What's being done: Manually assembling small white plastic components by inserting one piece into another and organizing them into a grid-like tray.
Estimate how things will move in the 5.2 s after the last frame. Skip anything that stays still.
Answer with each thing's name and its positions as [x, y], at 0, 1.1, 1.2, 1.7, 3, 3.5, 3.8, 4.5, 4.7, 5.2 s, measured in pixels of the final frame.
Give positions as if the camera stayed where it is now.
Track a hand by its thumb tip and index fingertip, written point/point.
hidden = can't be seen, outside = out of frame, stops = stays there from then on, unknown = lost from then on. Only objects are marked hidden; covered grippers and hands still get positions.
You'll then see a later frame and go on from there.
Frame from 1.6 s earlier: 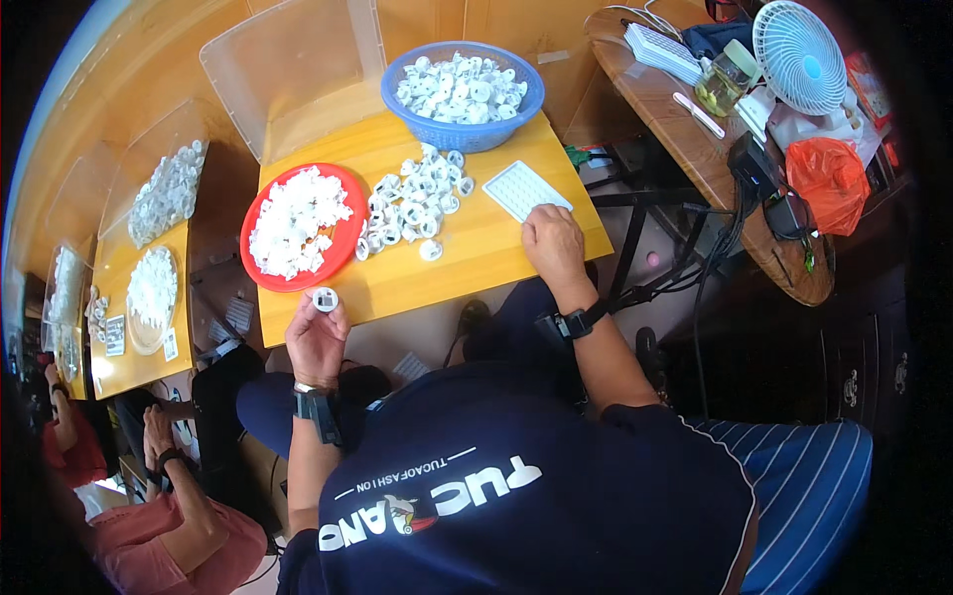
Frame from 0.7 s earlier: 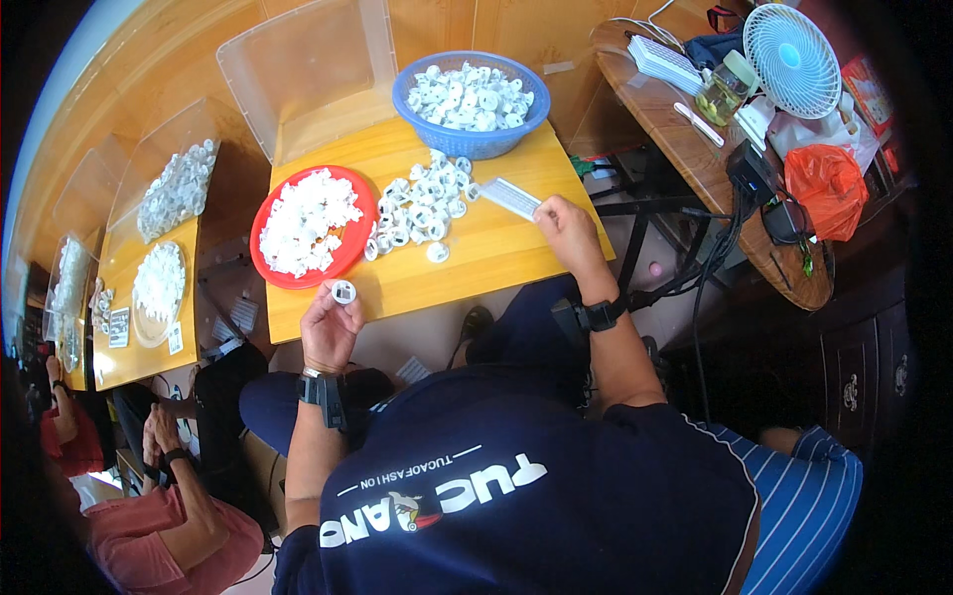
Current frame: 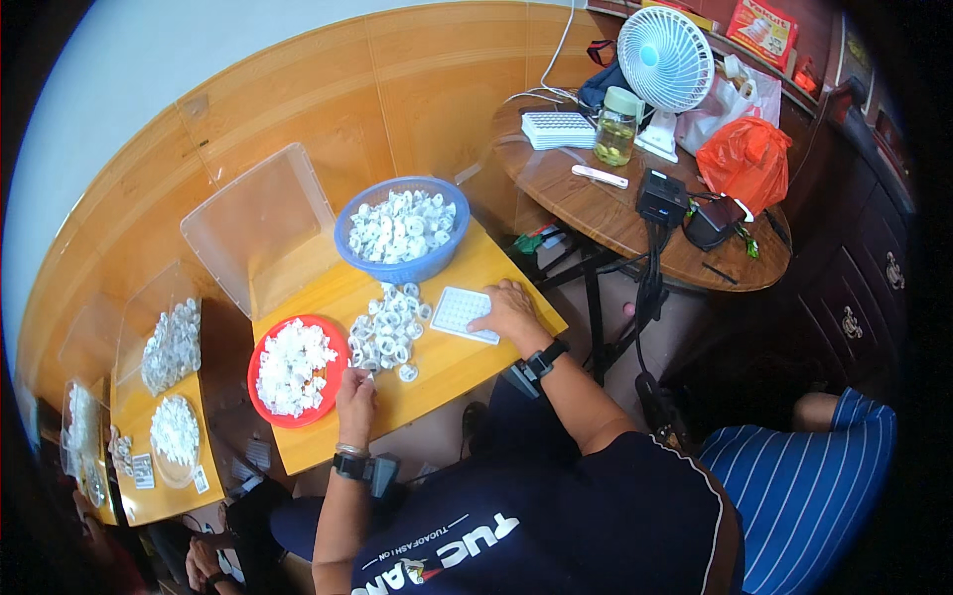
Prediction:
empty white grid tray: [466, 314] [383, 403] [361, 434] [293, 542] hidden hidden hidden hidden hidden hidden
left hand: [368, 378]/[368, 378] [325, 399]/[334, 381] [315, 433]/[315, 414] [287, 562]/[282, 557] [271, 492]/[279, 483] [287, 217]/[311, 219] [447, 94]/[452, 103] [536, 119]/[534, 121] [535, 121]/[532, 124] [532, 130]/[529, 138]
right hand: [477, 324]/[488, 296] [394, 369]/[397, 366] [364, 401]/[364, 397] [405, 379]/[407, 378] [396, 356]/[399, 355] [447, 327]/[449, 326] [462, 312]/[460, 314] [472, 330]/[473, 332] [473, 328]/[474, 330] [486, 288]/[486, 284]

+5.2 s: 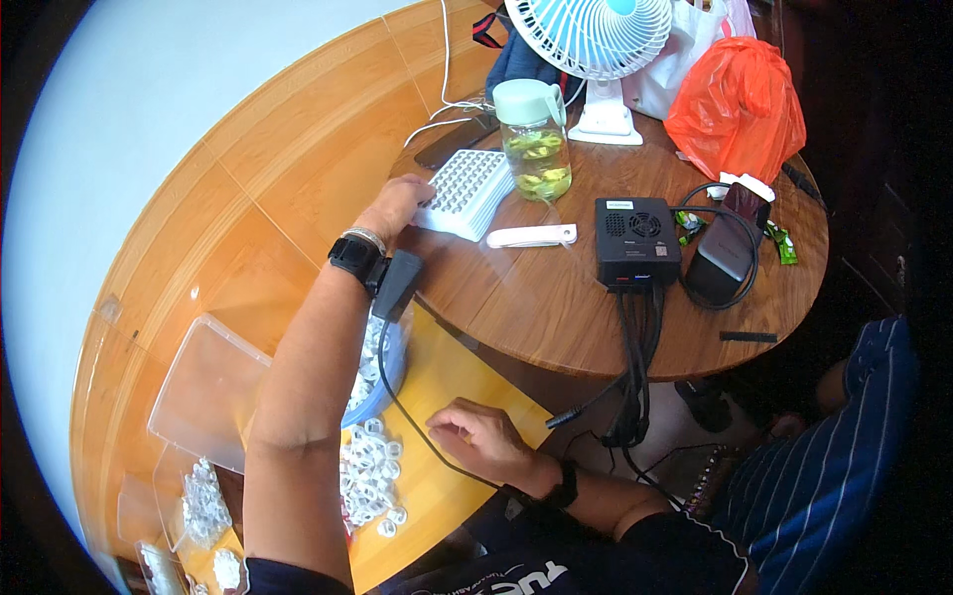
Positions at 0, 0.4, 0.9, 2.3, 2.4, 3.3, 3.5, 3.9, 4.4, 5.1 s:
stack of white grid trays with button cells: [465, 192] [464, 195] [469, 186] [419, 218] [417, 217] [395, 235] [392, 233] [399, 235] [398, 241] [389, 227]
left hand: [433, 186]/[435, 196] [432, 190]/[433, 189] [439, 189]/[443, 181] [382, 217]/[393, 230] [384, 215]/[395, 232] [366, 230]/[383, 227] [358, 229]/[378, 226] [360, 234]/[380, 228] [363, 236]/[378, 231] [353, 217]/[367, 214]
right hand: [438, 430]/[437, 423] [398, 361]/[412, 306] [420, 199]/[491, 163] [411, 231]/[423, 208] [410, 231]/[422, 209] [404, 245]/[412, 232] [396, 244]/[403, 236] [399, 240]/[414, 232] [453, 219]/[463, 195] [458, 215]/[468, 194]

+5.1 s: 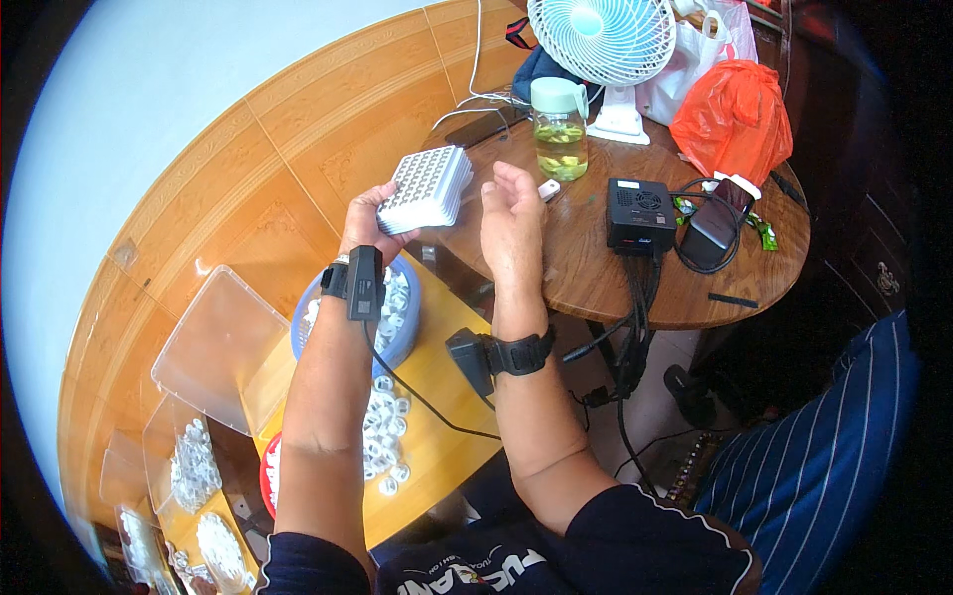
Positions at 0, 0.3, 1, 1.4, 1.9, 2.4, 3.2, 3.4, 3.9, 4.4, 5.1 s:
stack of white grid trays with button cells: [426, 189] [399, 189] [352, 356] [389, 442] [452, 420] [453, 375] [418, 369] [421, 376] [426, 370] [427, 365] [408, 383]
left hand: [389, 180]/[401, 180] [358, 187]/[374, 184] [302, 370]/[330, 342] [354, 456]/[365, 426] [429, 430]/[432, 416] [440, 406]/[446, 399] [408, 402]/[415, 394] [408, 409]/[415, 399] [408, 401]/[417, 398] [392, 448]/[400, 431] [378, 556]/[394, 540]
right hand: [489, 184]/[497, 169] [478, 189]/[487, 174] [462, 226]/[467, 210] [431, 431]/[420, 429] [458, 411]/[454, 400] [456, 361]/[449, 354] [417, 356]/[415, 358] [419, 359]/[418, 362] [428, 354]/[433, 357] [433, 356]/[437, 349] [412, 397]/[406, 373]

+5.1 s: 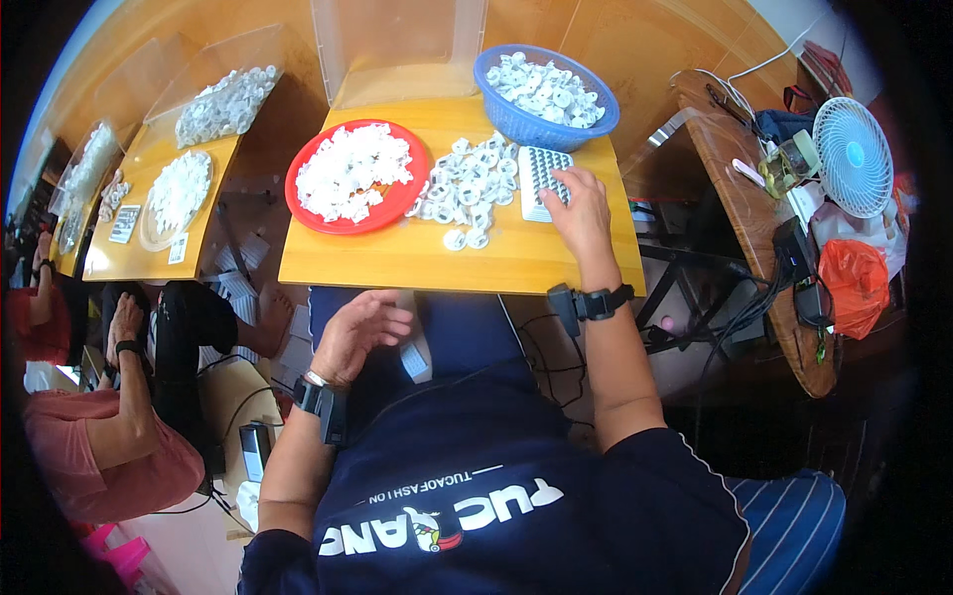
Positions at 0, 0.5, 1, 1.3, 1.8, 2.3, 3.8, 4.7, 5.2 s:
small round white plastic part: [476, 238] [476, 238] [476, 238] [475, 237] [475, 237] [467, 235] [447, 296] [446, 287] [427, 282]
left hand: [373, 298]/[397, 295] [407, 284]/[428, 285] [425, 265]/[445, 270] [428, 264]/[446, 269] [428, 256]/[445, 260] [439, 252]/[453, 254] [431, 279]/[455, 287] [425, 278]/[449, 263] [407, 279]/[425, 275]
right hand: [546, 192]/[558, 173] [488, 218]/[495, 219] [485, 230]/[493, 231] [480, 234]/[489, 232] [478, 238]/[486, 228] [472, 242]/[472, 226] [461, 285]/[455, 279] [450, 300]/[443, 272] [516, 221]/[518, 211]

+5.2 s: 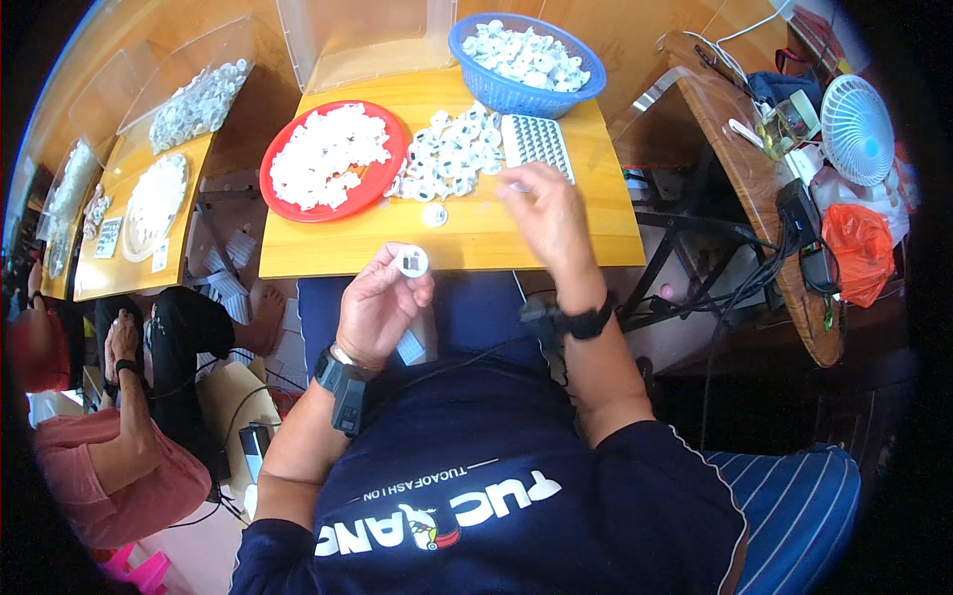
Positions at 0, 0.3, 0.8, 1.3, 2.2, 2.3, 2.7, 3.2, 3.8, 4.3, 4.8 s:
left hand: [390, 261]/[409, 255] [388, 259]/[405, 254] [387, 259]/[405, 255] [389, 260]/[408, 257] [438, 131]/[431, 130] [442, 134]/[436, 132] [447, 139]/[442, 133] [506, 173]/[505, 142] [522, 208]/[519, 161] stops
right hand: [503, 190]/[504, 180] [527, 167]/[532, 160] [526, 173]/[530, 167] [525, 174]/[529, 170] [550, 172]/[560, 168] [550, 172]/[560, 169] [549, 172]/[558, 169] [546, 170]/[556, 167] [551, 169]/[558, 165] stops

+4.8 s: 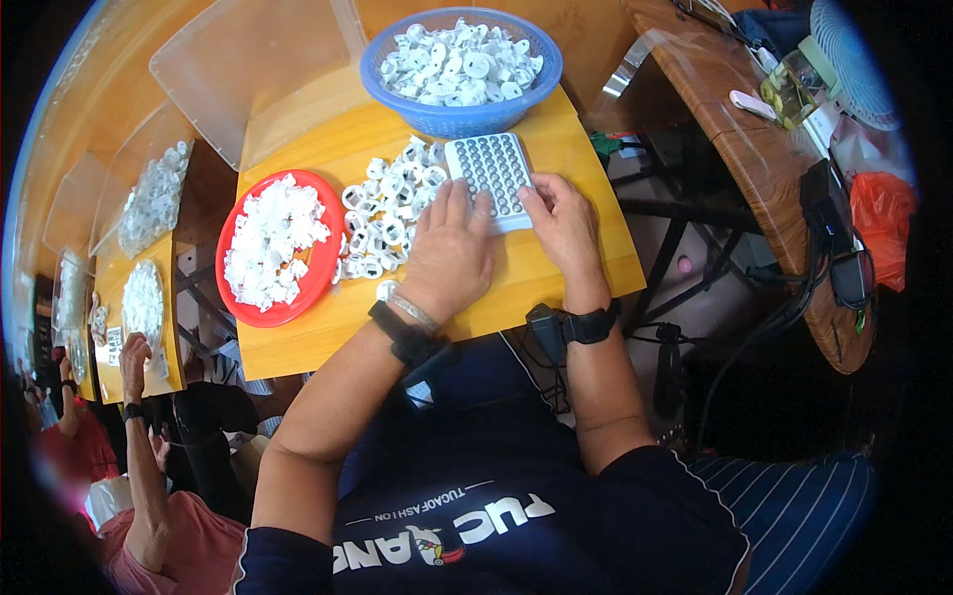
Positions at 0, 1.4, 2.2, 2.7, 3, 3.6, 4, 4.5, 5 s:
empty white grid tray: hidden hidden hidden hidden hidden hidden hidden [208, 407] [417, 239]
left hand: [485, 247]/[482, 194] [338, 392]/[346, 387] [395, 392]/[395, 394] [379, 410]/[377, 413] [377, 407]/[379, 415] [385, 416]/[390, 417] [345, 402]/[349, 405] [200, 426]/[193, 421] [427, 330]/[457, 298]
right hand: [523, 192]/[532, 184] [569, 152]/[569, 161] [589, 149]/[595, 158] [599, 149]/[600, 158] [599, 148]/[602, 156] [578, 151]/[581, 156] [593, 160]/[585, 167] [555, 173]/[553, 175] [461, 251]/[455, 208]

